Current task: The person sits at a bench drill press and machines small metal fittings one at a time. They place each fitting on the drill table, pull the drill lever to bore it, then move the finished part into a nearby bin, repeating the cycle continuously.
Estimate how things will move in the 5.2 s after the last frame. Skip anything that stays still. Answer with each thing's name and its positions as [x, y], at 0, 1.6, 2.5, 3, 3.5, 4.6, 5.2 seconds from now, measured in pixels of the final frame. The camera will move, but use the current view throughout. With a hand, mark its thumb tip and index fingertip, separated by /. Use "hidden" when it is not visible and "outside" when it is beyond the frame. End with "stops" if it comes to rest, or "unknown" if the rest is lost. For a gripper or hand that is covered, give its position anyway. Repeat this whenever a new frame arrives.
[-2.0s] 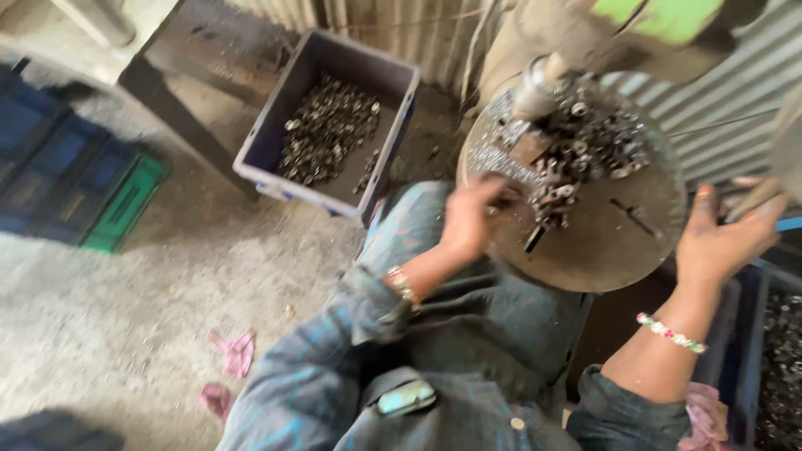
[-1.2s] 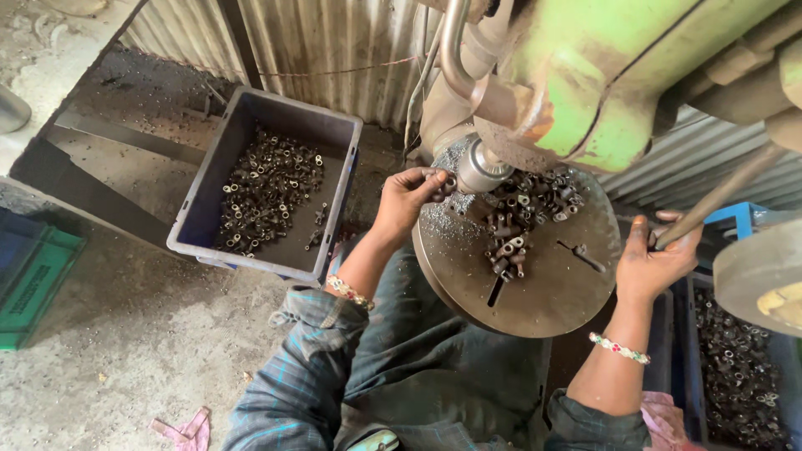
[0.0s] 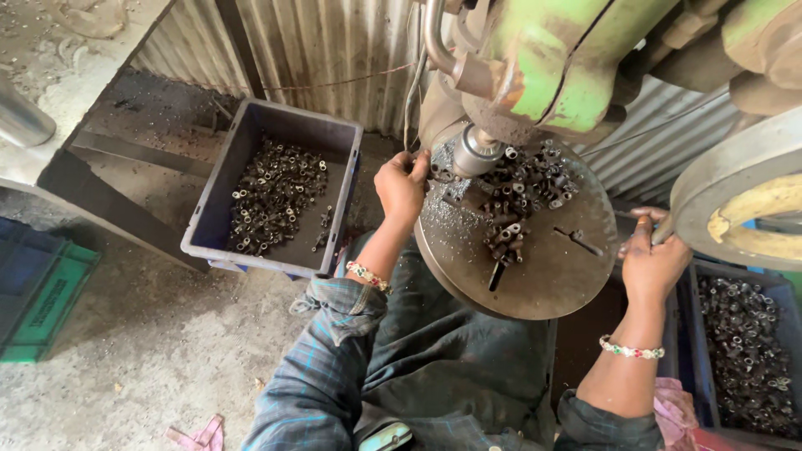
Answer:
drill press feed lever: [668, 227] [687, 123] [649, 217] [651, 217] [653, 217] hidden [705, 192]
small metal fitting: hidden hidden hidden [508, 223] [421, 187] [456, 175] [444, 181]
left hand: [429, 150]/[422, 169] [448, 157]/[448, 170] [500, 263]/[509, 247] [514, 240]/[504, 219] [430, 194]/[421, 179] [452, 175]/[457, 168] [435, 167]/[433, 181]
right hand: [642, 218]/[636, 216] [650, 106]/[643, 113] [628, 215]/[641, 214] unknown

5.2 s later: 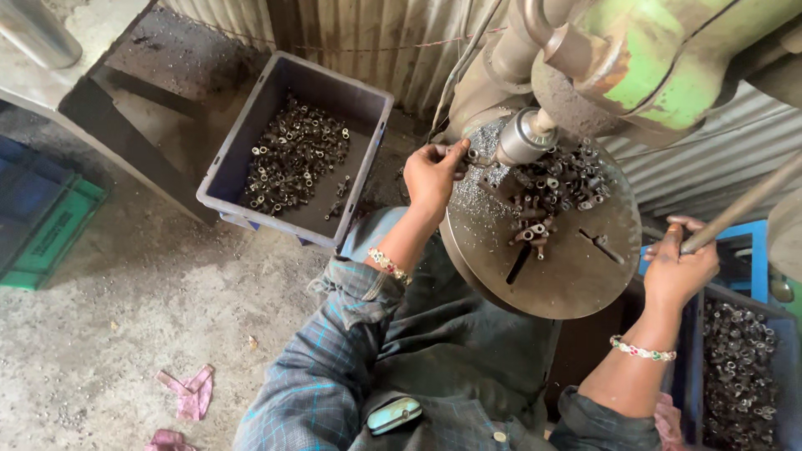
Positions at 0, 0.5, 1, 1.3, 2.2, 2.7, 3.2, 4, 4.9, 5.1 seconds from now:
drill press feed lever: [742, 205] hidden hidden hidden hidden hidden hidden [755, 196] [749, 202] [746, 202]
small metal fitting: [475, 158] [490, 159] [499, 150] [295, 142] hidden hidden hidden hidden hidden hidden
small metal fitting: hidden hidden hidden hidden [538, 219] [538, 217] [443, 164] [480, 159] [468, 156] [471, 158]
left hand: [469, 142]/[463, 156] [492, 146]/[481, 159] [485, 131]/[480, 144] [387, 147]/[390, 152] [524, 256]/[537, 244] [540, 247]/[540, 233] [436, 164]/[437, 156] [475, 153]/[484, 150] [456, 138]/[447, 155] [466, 142]/[456, 158]
right hand: [675, 226]/[674, 221] [686, 168]/[683, 168] [667, 187]/[662, 183] [674, 218]/[669, 222] [669, 195]/[666, 207] unknown

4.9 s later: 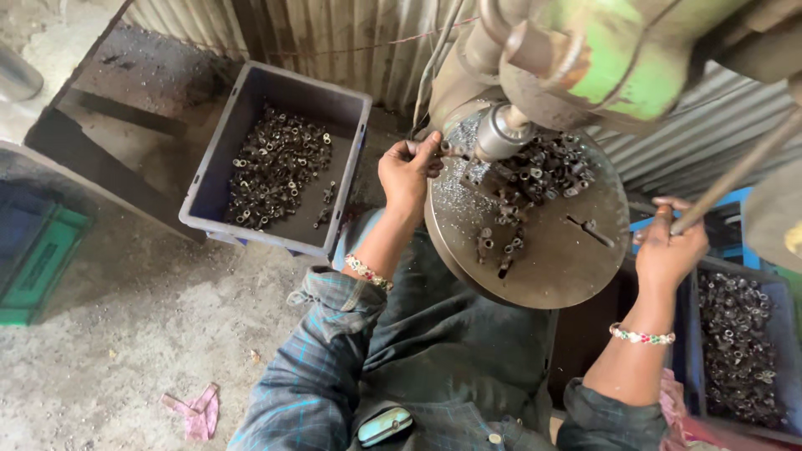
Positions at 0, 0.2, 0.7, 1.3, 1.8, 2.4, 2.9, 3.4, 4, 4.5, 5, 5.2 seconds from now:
drill press feed lever: [736, 174] [733, 174] [718, 154] [723, 171] [675, 204] [724, 166] [725, 169] [726, 130] [702, 193] [708, 187] [733, 102] [717, 132]
small metal fitting: [450, 152] [453, 153] [460, 161] [417, 142] hidden hidden hidden hidden hidden hidden hidden hidden
small metal fitting: [485, 243] [485, 243] [485, 243] [485, 243] [486, 228] [431, 159] [457, 157] [458, 153] [437, 150] [455, 156] [459, 151] [451, 155]
left hand: [436, 135]/[428, 153] [446, 138]/[438, 155] [458, 145]/[455, 160] [394, 134]/[405, 137] [492, 243]/[495, 225] [435, 162]/[428, 146] [452, 163]/[458, 147] [453, 158]/[458, 151] [431, 138]/[431, 144] [450, 141]/[444, 154] [457, 140]/[447, 152] [448, 139]/[442, 151]
right hand: [664, 208]/[659, 204] [661, 207]/[658, 203] [673, 146]/[665, 152] [659, 185]/[659, 183] [658, 196]/[652, 191] [654, 198]/[651, 194] [654, 199]/[650, 196] [694, 111]/[688, 95] [651, 207]/[652, 203] [648, 210]/[651, 207] [710, 48]/[711, 39] [659, 130]/[660, 128]

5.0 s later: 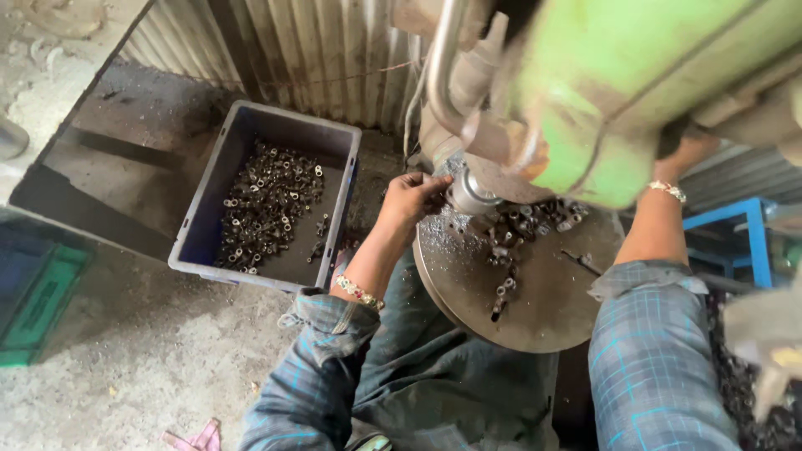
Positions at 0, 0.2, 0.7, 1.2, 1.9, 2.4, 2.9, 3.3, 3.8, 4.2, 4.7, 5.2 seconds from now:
drill press feed lever: [727, 129] [713, 159] [676, 225] [682, 213] [728, 194] [737, 194] [739, 198] [741, 199] [744, 201] [736, 202] [716, 213] [698, 222]
small metal fitting: hidden hidden hidden [501, 249] [421, 186] [429, 193] [450, 195] [453, 195] [431, 184] [449, 188] [454, 192] [291, 154]
left hand: [446, 175]/[437, 187] [436, 175]/[431, 187] [489, 277]/[484, 263] [499, 268]/[500, 252] [437, 188]/[425, 179] [452, 192]/[440, 186] [443, 190]/[449, 183] [447, 191]/[454, 187] [421, 175]/[416, 183] [449, 173]/[441, 189] [455, 175]/[449, 187] [342, 184]/[344, 187]
right hand: [699, 75]/[700, 67] [653, 157]/[654, 155] [636, 217]/[655, 223] [645, 218]/[663, 216] [647, 217]/[674, 222] [649, 220]/[675, 224] [651, 217]/[676, 225] [685, 99]/[692, 84] [663, 228]/[660, 226] [661, 234]/[655, 233] [676, 77]/[673, 70] [661, 222]/[655, 222]

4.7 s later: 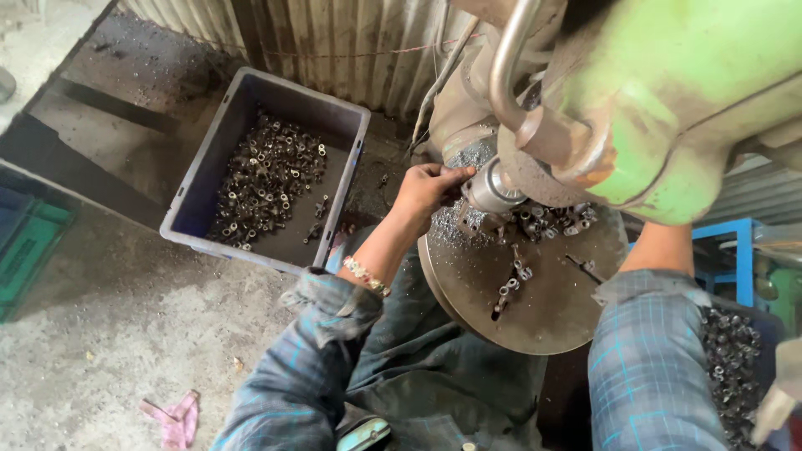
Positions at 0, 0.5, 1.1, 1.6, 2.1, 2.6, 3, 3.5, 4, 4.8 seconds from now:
drill press feed lever: [718, 231] [698, 238] [679, 235] [692, 233] [725, 213] [730, 218] [750, 176] [731, 207] [731, 221] [713, 228]
small metal fitting: [462, 185] [298, 130] hidden hidden hidden hidden hidden hidden hidden hidden
small metal fitting: [506, 292] [506, 292] [503, 265] [423, 194] [445, 198] [459, 191] [458, 188] [435, 182] [450, 186] [459, 195]
left hand: [466, 169]/[458, 180] [348, 167]/[349, 170] [505, 274]/[507, 259] [436, 202]/[425, 167] [436, 199]/[436, 181] [448, 187]/[456, 174] [453, 187]/[457, 181] [436, 172]/[436, 172] [447, 159]/[439, 175] [458, 184]/[449, 196]
right hand: [697, 91]/[696, 83] [662, 235]/[656, 234] [660, 221]/[656, 218] [654, 235]/[648, 233] [653, 238]/[648, 236] [654, 242]/[650, 239] [691, 162]/[687, 148] [662, 213]/[659, 213] [653, 249]/[651, 246] [676, 163]/[679, 162]

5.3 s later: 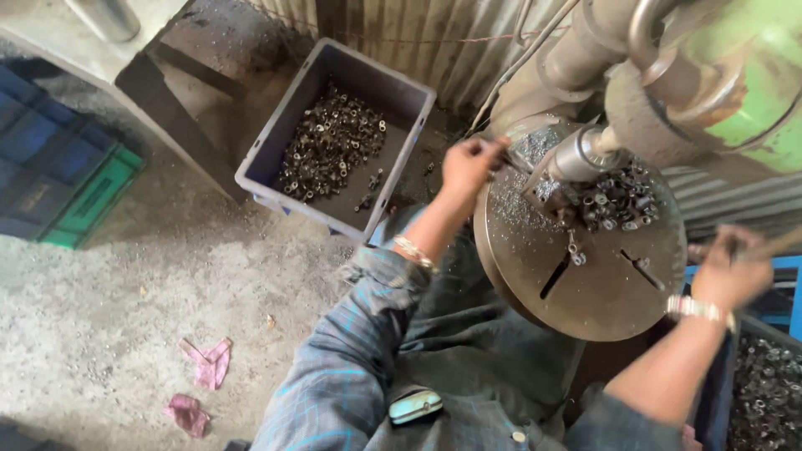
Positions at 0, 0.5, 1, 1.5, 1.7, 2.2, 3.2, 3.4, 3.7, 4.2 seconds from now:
drill press feed lever: [771, 247] [755, 250] [757, 247] outside outside outside outside outside outside [799, 250]
small metal fitting: [575, 251] [575, 251] [555, 257] [515, 174] [526, 169] [530, 167] [524, 167] [525, 169] [525, 171] [447, 117]
left hand: [501, 138]/[497, 155] [542, 284]/[561, 264] [542, 266]/[544, 241] [512, 184]/[515, 163] [515, 179]/[529, 161] [521, 167]/[528, 161] [517, 153]/[504, 168] [523, 156]/[511, 170] [532, 161]/[519, 171] [428, 131]/[437, 129]
right hand: [724, 229]/[726, 225] [699, 241]/[723, 256] [705, 245]/[732, 247] [708, 243]/[729, 258] [709, 244]/[735, 256] [747, 218]/[762, 221] [726, 249]/[720, 243] [733, 239]/[726, 233] [769, 136]/[773, 125] [728, 250]/[723, 245]

